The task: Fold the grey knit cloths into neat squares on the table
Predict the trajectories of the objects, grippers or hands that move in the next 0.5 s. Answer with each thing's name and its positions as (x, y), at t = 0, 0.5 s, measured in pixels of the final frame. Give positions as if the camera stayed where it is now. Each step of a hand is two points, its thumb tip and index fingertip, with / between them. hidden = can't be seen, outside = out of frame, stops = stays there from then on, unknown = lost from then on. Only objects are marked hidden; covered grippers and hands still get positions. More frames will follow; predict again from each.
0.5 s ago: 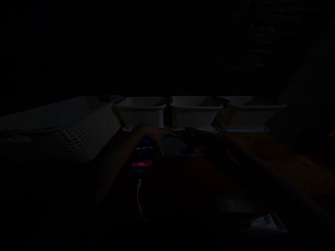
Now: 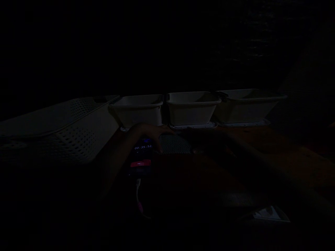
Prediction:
right hand: (191, 148)/(182, 135) (180, 148)/(173, 133)

